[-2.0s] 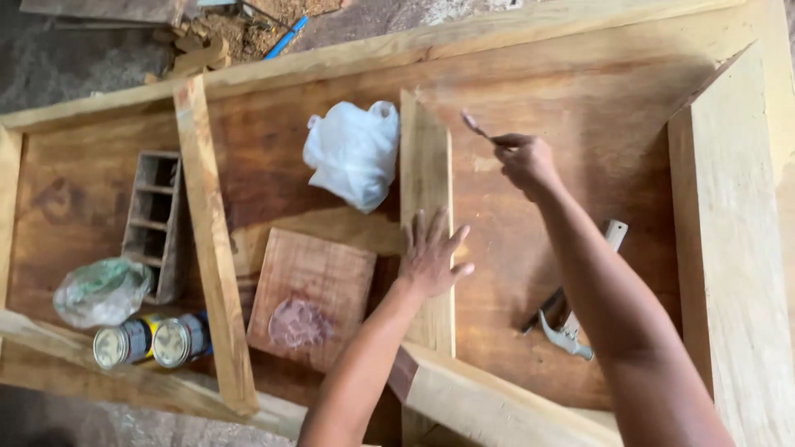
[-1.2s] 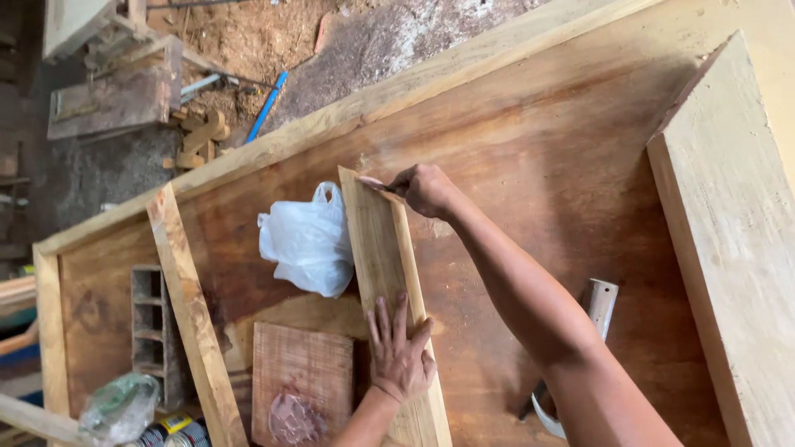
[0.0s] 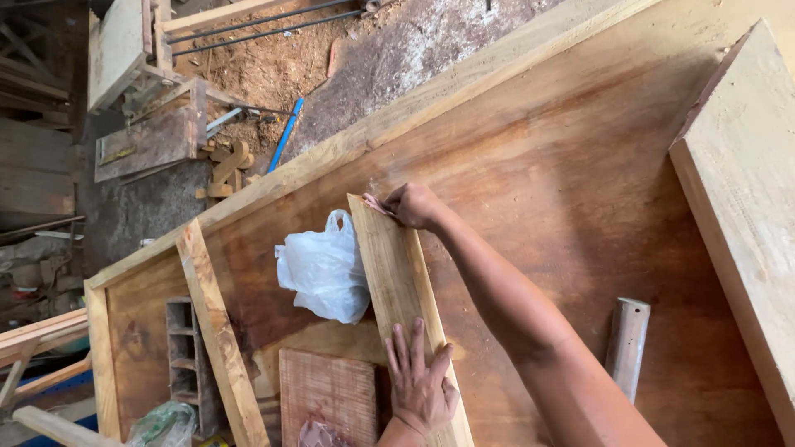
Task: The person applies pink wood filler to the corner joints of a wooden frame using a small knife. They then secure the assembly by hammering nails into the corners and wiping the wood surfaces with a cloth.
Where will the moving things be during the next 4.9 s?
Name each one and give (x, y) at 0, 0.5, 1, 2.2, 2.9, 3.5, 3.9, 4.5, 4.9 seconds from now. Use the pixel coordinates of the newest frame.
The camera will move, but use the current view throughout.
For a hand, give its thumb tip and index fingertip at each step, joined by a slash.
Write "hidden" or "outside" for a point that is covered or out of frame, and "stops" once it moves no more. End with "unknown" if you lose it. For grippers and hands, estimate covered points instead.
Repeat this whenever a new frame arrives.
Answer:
small knife: (383, 209) (407, 209) (386, 232) (399, 217) (384, 212) (409, 209) (420, 224) (390, 339) outside
left hand: (444, 384)/(446, 349) (444, 384)/(446, 348) (446, 382)/(448, 347) (447, 383)/(448, 345) (446, 382)/(447, 347) (442, 385)/(444, 349) (443, 381)/(444, 349) (428, 392)/(431, 360) outside
right hand: (394, 210)/(389, 208) (410, 213)/(419, 214) (403, 231)/(390, 228) (414, 214)/(409, 208) (394, 211)/(387, 209) (422, 207)/(414, 202) (433, 228)/(425, 223) (393, 372)/(399, 360) outside

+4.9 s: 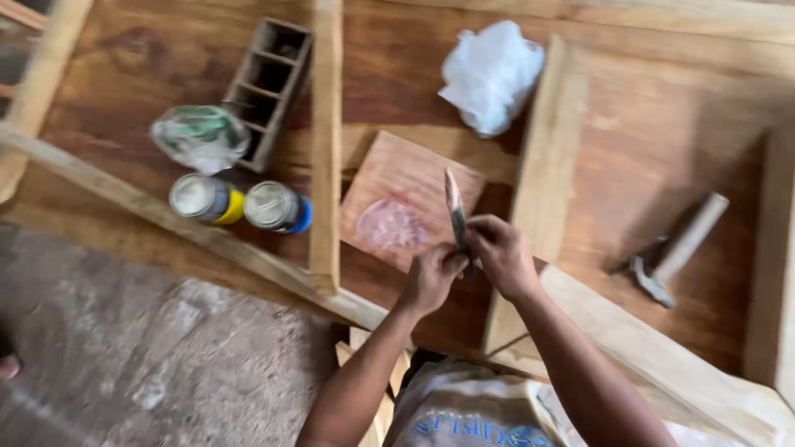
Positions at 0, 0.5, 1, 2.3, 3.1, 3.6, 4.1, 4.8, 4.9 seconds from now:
small knife: (457, 220) (415, 251) (430, 252) stops
short mitred plank with pink filler on both ends: (665, 366) (665, 366) (665, 366) (666, 348) (708, 366) (767, 343) outside (771, 19) (760, 27)
left hand: (462, 254)/(463, 257) (411, 271)/(406, 271) (503, 287)/(506, 282) (602, 316)/(576, 303) (666, 321)/(625, 328) (738, 343)/(653, 340) outside/(780, 89) (770, 49)/(708, 56) (775, 61)/(720, 63)
right hand: (467, 229)/(464, 222) (530, 349)/(529, 337) (602, 440)/(603, 424) outside outside outside outside outside/(739, 39) outside/(730, 46)

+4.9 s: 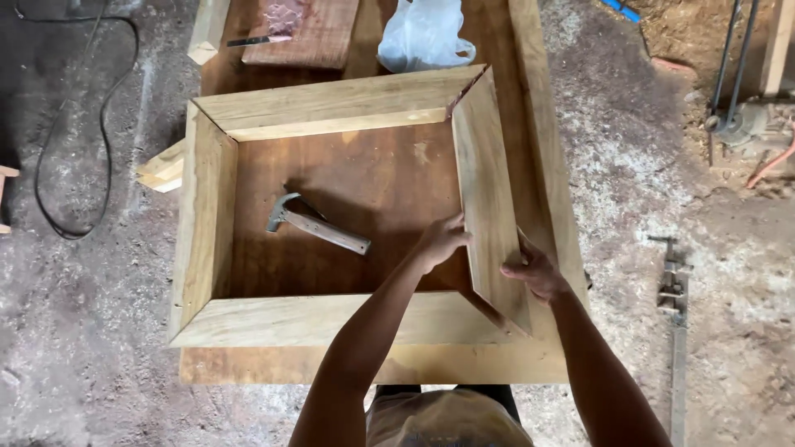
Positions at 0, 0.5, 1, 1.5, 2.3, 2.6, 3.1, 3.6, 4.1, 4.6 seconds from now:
short mitred plank with pink filler on both ends: (488, 199) (479, 178) (481, 199) (477, 197) (476, 189) (473, 190) (473, 190) (482, 192) (515, 210) (551, 177)
left hand: (472, 236)/(470, 206) (459, 280)/(447, 245) (440, 345)/(445, 284) (437, 346)/(446, 287) (440, 346)/(448, 286) (443, 340)/(450, 280) (440, 345)/(450, 284) (448, 343)/(443, 285) (540, 220)/(499, 203) (577, 224)/(618, 205)
right hand: (500, 270)/(508, 228) (493, 251)/(499, 216) (489, 274)/(507, 237) (454, 245)/(516, 206) (452, 236)/(504, 217) (451, 242)/(513, 204) (447, 245)/(510, 206) (467, 243)/(521, 204) (507, 275)/(552, 236) (652, 346)/(780, 225)

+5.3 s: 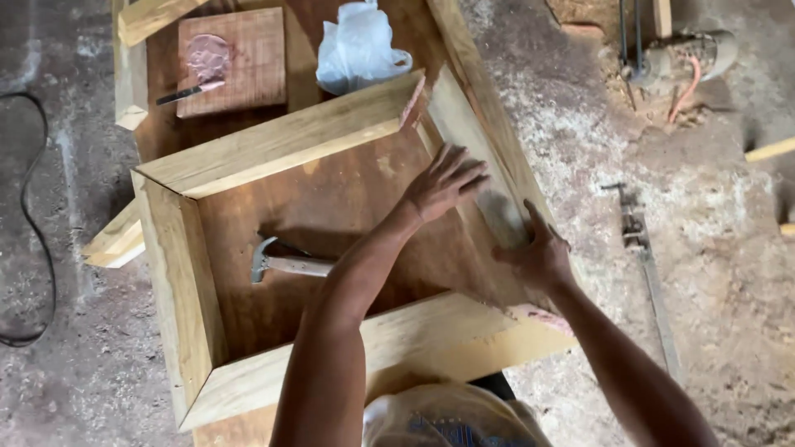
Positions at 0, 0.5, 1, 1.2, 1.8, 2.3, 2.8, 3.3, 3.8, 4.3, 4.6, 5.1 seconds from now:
short mitred plank with pink filler on both ends: (491, 199) (457, 176) (446, 182) (447, 189) (447, 186) (451, 188) (451, 185) (453, 196) (444, 186) (452, 194) (449, 188) (449, 188)
left hand: (459, 187)/(488, 176) (454, 254)/(440, 213) (450, 342)/(442, 287) (446, 341)/(442, 288) (461, 344)/(442, 285) (370, 166)/(352, 113) (355, 148)/(342, 98) (362, 123)/(340, 99) (500, 252)/(491, 233) (503, 272)/(501, 235) (502, 336)/(519, 284) (501, 337)/(517, 281)
right hand: (496, 256)/(530, 199) (465, 236)/(484, 191) (441, 247)/(471, 196) (443, 251)/(477, 195) (444, 255)/(490, 201) (429, 211)/(469, 156) (424, 206)/(468, 152) (510, 235)/(537, 215) (485, 323)/(478, 330) (492, 341)/(491, 338) (581, 321)/(620, 292) (569, 319)/(582, 289)

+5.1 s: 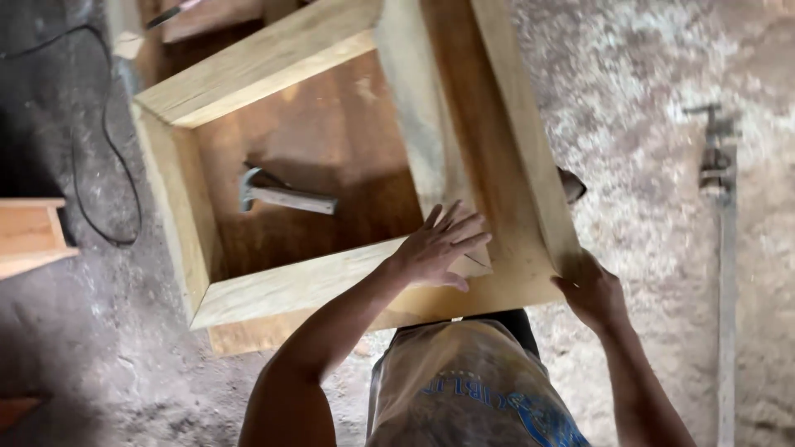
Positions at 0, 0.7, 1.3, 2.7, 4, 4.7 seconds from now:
claw hammer: (283, 196) (286, 211) (298, 216) stops
left hand: (462, 291)/(485, 234) (310, 221)/(311, 200) (327, 173)/(299, 121) (322, 176)/(296, 121) stops
right hand: (554, 279)/(579, 248) (391, 205)/(394, 179) outside outside outside outside

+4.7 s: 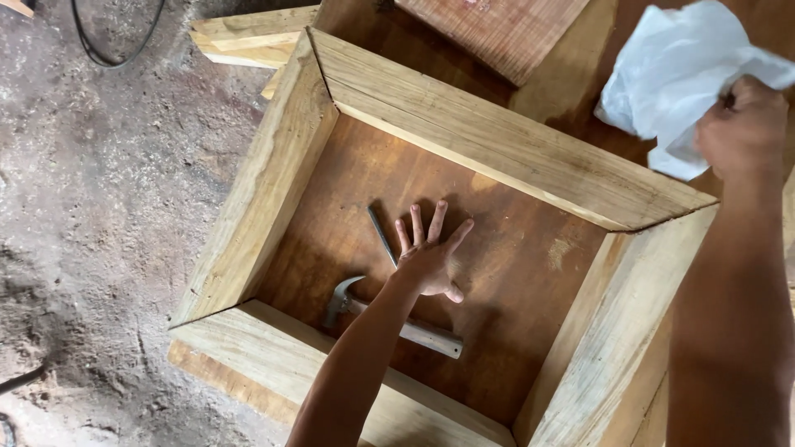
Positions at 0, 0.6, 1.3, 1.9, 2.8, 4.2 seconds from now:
large bluish-white plastic bag: (681, 81) (668, 89) (596, 123) (679, 114) (695, 91) hidden
left hand: (458, 305)/(472, 220) (457, 306)/(469, 221) (459, 304)/(471, 222) (459, 301)/(472, 217) (456, 301)/(469, 219) (458, 324)/(459, 297)
right hand: (702, 92)/(699, 96) (633, 88)/(653, 66) (657, 92)/(700, 63) (635, 114)/(697, 78) (716, 113)/outside (486, 291)/(488, 291)

